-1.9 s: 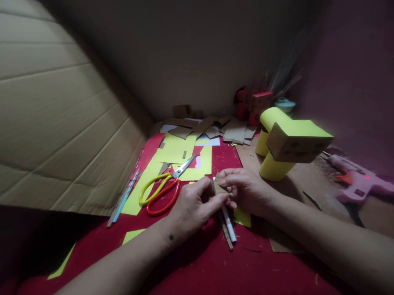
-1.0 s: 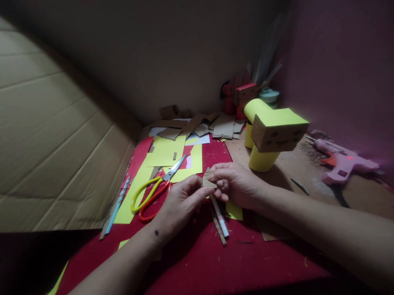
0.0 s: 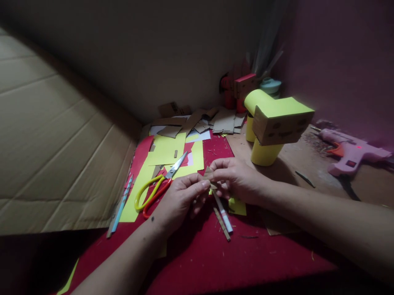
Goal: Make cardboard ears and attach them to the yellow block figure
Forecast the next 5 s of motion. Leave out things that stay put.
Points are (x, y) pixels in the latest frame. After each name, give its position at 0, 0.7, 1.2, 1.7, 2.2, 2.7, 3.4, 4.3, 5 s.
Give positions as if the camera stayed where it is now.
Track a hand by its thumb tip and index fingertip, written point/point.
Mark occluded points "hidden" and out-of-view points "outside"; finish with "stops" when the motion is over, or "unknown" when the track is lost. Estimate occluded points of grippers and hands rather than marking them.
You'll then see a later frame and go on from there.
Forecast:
left hand: (210, 181)/(206, 192) (201, 178)/(202, 187) (205, 178)/(206, 190) (215, 184)/(212, 192) (218, 184)/(217, 192) (213, 182)/(209, 191) (206, 184)/(203, 166) (207, 186)/(203, 162) (209, 182)/(203, 191)

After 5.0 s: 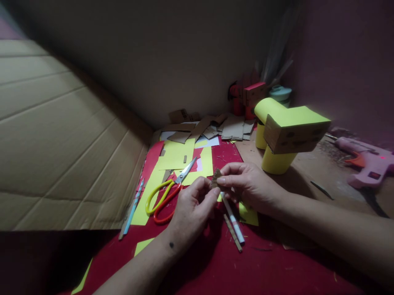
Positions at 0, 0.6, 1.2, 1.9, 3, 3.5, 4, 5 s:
scissors with red and yellow handles: (173, 185) (173, 185) (173, 185) (173, 185) (179, 195) (201, 202) stops
triangular cardboard ear: (216, 179) (215, 190) (215, 188) (214, 182) (218, 172) (221, 166) stops
left hand: (221, 188)/(215, 198) (216, 185)/(215, 189) (211, 181)/(212, 186) (210, 180)/(209, 185) (188, 205)/(191, 189) (198, 218)/(203, 190) (200, 216)/(206, 190) (201, 218)/(208, 193)
right hand: (216, 181)/(223, 180) (211, 193)/(217, 194) (212, 189)/(219, 188) (213, 180)/(218, 183) (219, 166)/(222, 171) (223, 160)/(224, 166) stops

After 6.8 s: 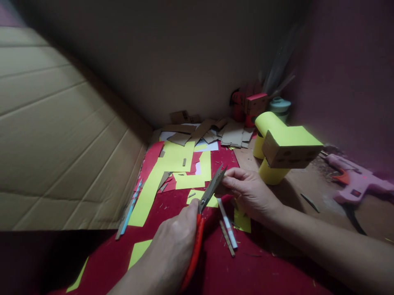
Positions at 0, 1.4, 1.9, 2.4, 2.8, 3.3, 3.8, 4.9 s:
scissors with red and yellow handles: (201, 212) (191, 213) (182, 190) (196, 215) (195, 221) (193, 225) (191, 225) (195, 182)
triangular cardboard ear: (220, 184) (216, 190) (217, 192) (218, 186) (219, 188) (219, 189) (218, 190) (213, 202)
left hand: (197, 224)/(204, 207) (192, 222)/(195, 224) (194, 199)/(195, 189) (199, 218)/(205, 207) (193, 233)/(204, 217) (188, 242)/(198, 217) (188, 236)/(196, 214) (213, 198)/(203, 179)
right hand: (220, 177)/(223, 181) (217, 184)/(225, 190) (217, 184)/(223, 189) (219, 178)/(225, 185) (219, 179)/(225, 184) (218, 180)/(224, 186) (218, 181)/(224, 187) (208, 211)/(208, 206)

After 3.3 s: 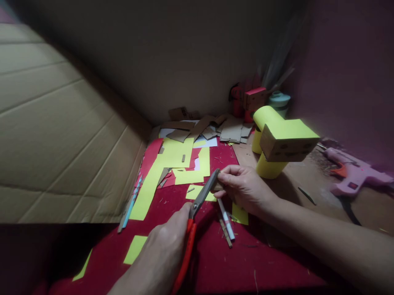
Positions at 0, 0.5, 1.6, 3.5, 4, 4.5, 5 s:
scissors with red and yellow handles: (191, 218) (190, 218) (192, 177) (184, 188) (191, 199) stops
triangular cardboard ear: (216, 183) (215, 184) (210, 195) (216, 177) (219, 171) stops
left hand: (186, 234)/(197, 210) (186, 229)/(195, 208) (210, 191)/(201, 173) (187, 193)/(193, 178) (190, 203)/(201, 187) (191, 203)/(204, 192) (192, 208)/(203, 197)
right hand: (215, 174)/(221, 180) (215, 175)/(221, 181) (205, 204)/(205, 200) (216, 176)/(218, 178) (218, 172)/(225, 172) stops

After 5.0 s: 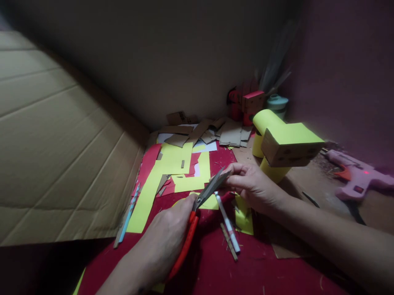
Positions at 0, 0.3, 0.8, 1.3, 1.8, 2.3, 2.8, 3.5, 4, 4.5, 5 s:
scissors with red and yellow handles: (194, 211) (194, 211) (193, 212) (193, 195) (193, 177) (191, 179) (185, 182) (176, 181) (183, 192) (170, 198) (170, 198)
triangular cardboard ear: (221, 179) (221, 179) (220, 180) (218, 182) (217, 188) (213, 190) (211, 192) (212, 190) (214, 181) (211, 189) (217, 179)
right hand: (220, 181)/(225, 180) (220, 181)/(225, 180) (219, 182)/(226, 182) (218, 182)/(223, 183) (217, 187)/(222, 188) (217, 189)/(217, 192) (217, 185)/(216, 189) (214, 188)/(221, 189) (216, 181)/(218, 180) (213, 189)/(214, 188) (218, 181)/(224, 179)

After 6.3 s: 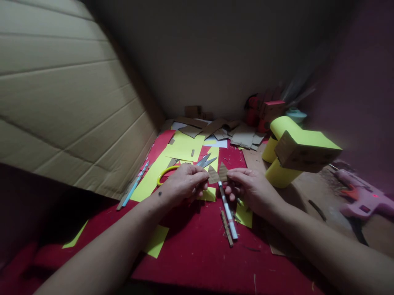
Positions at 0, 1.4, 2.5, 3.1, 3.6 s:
triangular cardboard ear: (223, 172) (224, 171) (332, 124) (326, 125) (335, 121)
triangular cardboard ear: (212, 175) (214, 173) (298, 122) (303, 123) (308, 119)
left hand: (211, 176)/(207, 188) (214, 177)/(208, 186) (308, 123)/(293, 124) (300, 127)/(292, 137) (306, 119)/(295, 134)
right hand: (225, 174)/(226, 181) (222, 176)/(223, 178) (336, 116)/(322, 117) (328, 129)/(319, 129) (340, 129)/(330, 122)

